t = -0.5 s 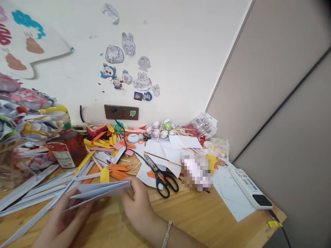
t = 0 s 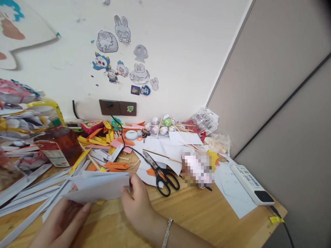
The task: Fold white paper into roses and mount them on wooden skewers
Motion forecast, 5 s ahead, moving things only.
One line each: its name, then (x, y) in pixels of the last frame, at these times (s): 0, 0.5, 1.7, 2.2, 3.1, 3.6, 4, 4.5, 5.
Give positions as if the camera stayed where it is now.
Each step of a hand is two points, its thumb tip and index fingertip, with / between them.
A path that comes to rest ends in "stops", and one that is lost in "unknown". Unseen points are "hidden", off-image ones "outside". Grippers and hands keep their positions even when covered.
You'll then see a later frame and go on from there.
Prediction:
stack of white paper squares: (99, 187) (103, 185) (109, 188) (115, 194) (107, 196) (111, 189) (111, 192) (104, 200) (103, 201)
right hand: (123, 189)/(118, 178) (128, 184)/(122, 179) (127, 185)/(123, 177) (127, 190)/(136, 172) (116, 195)/(120, 183) (122, 188)/(124, 178) (126, 184)/(134, 170) (124, 189)/(119, 185) (110, 202)/(108, 199)

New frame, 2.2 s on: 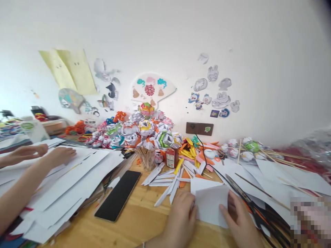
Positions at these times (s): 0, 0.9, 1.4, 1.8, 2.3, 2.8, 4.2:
stack of white paper squares: (211, 203) (211, 202) (210, 197) (209, 199) (209, 204) (209, 205) (213, 217)
left hand: (194, 209)/(204, 205) (195, 200)/(198, 188) (195, 206)/(191, 182) (196, 206)/(198, 193) (196, 201)/(200, 201) (196, 205)/(199, 196) (208, 210)/(209, 197)
right hand: (219, 206)/(224, 191) (217, 206)/(214, 195) (221, 202)/(219, 193) (222, 200)/(224, 187) (225, 204)/(218, 197) (217, 210)/(212, 205) (219, 212)/(212, 200)

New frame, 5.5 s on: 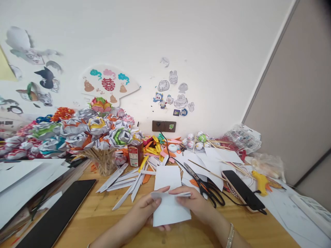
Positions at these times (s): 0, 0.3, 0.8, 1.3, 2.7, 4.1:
stack of white paper squares: (171, 207) (172, 209) (173, 211) (171, 225) (164, 199) (160, 198)
left hand: (163, 198)/(169, 190) (166, 201)/(173, 193) (165, 206)/(170, 202) (171, 226)/(173, 227) (162, 193)/(165, 199) (162, 199)/(162, 192)
right hand: (176, 200)/(170, 195) (177, 200)/(168, 195) (175, 207)/(171, 202) (173, 211)/(167, 209) (170, 195)/(169, 184) (167, 198)/(165, 191)

